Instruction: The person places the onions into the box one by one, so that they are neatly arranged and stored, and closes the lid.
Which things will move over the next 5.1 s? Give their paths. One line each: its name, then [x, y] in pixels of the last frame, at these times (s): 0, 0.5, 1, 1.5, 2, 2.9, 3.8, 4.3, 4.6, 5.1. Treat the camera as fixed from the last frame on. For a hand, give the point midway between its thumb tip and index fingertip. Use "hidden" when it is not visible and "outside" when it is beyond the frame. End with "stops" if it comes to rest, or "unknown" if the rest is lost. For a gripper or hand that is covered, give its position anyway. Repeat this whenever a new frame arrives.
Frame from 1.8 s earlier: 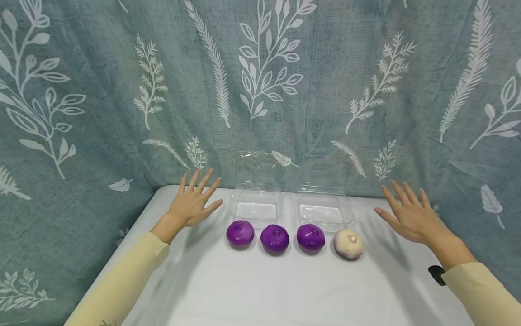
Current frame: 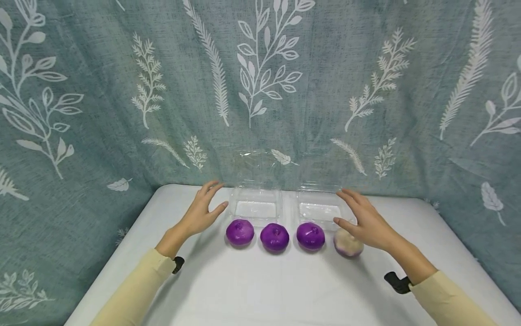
purple onion: [274, 238] [274, 238] [274, 238] [274, 238] [274, 238] [274, 237] [274, 237] [275, 234] [275, 229] [273, 216]
left hand: [234, 192] [236, 192] [235, 194] [236, 195] [236, 199] [237, 202] stops
right hand: [338, 204] [328, 208] [312, 212] [297, 217] [287, 225] [278, 231] [279, 233] [279, 230] [278, 225] [277, 213]

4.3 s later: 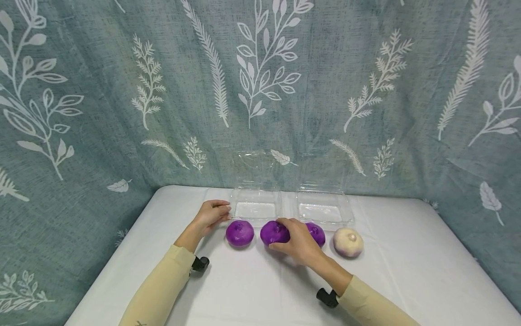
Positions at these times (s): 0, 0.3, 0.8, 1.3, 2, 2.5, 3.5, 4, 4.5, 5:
purple onion: [274, 235] [274, 229] [272, 216] [267, 210] [254, 203] [249, 202] [244, 203] stops
right hand: [279, 231] [278, 225] [276, 213] [272, 206] [260, 199] [255, 198] [250, 200] [250, 199] [257, 199] [266, 201]

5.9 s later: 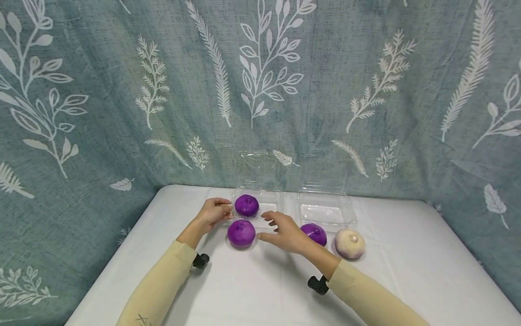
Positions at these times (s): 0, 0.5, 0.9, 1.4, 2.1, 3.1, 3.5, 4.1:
purple onion: [241, 234] [241, 234] [241, 233] [240, 235] [241, 234] [264, 217] [268, 211] [270, 202]
right hand: [265, 223] [255, 226] [249, 227] [245, 230] [246, 229] [267, 213] [270, 208] [274, 200]

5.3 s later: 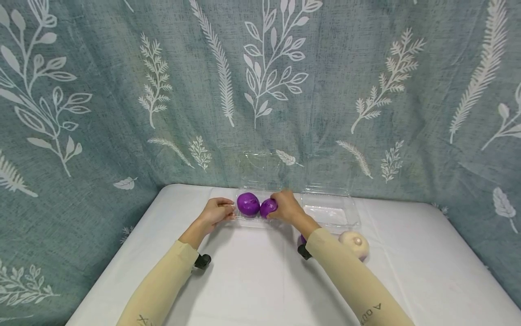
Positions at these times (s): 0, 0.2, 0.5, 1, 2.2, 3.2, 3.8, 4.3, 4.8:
right hand: [275, 208] [275, 208] [275, 207] [283, 193] [291, 165] [290, 168] [294, 178] [291, 192] [292, 199]

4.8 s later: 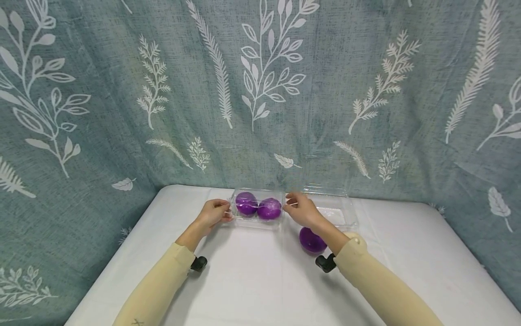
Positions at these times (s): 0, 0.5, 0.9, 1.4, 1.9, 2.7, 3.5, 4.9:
left hand: [237, 203] [235, 201] [238, 206] [239, 208] [239, 208] [238, 208] [234, 205] [280, 199]
right hand: [290, 200] [291, 206] [289, 211] [287, 210] [287, 210] [286, 211] [292, 208] [343, 218]

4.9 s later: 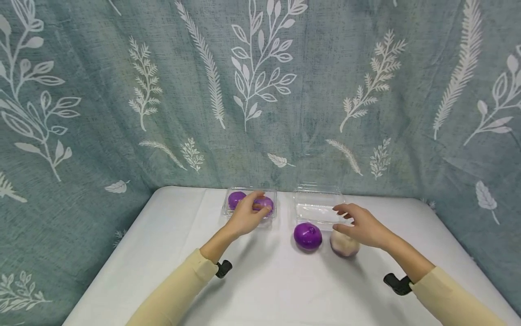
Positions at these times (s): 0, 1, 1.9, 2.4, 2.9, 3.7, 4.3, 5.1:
white onion: [345, 242] [345, 242] [344, 241] [345, 242] [349, 236] [336, 214] [325, 207] [316, 206]
left hand: [273, 198] [299, 215] [301, 211] stops
right hand: [336, 215] [353, 236] [349, 234] [350, 235] [350, 229] [340, 208] [331, 203] [322, 201]

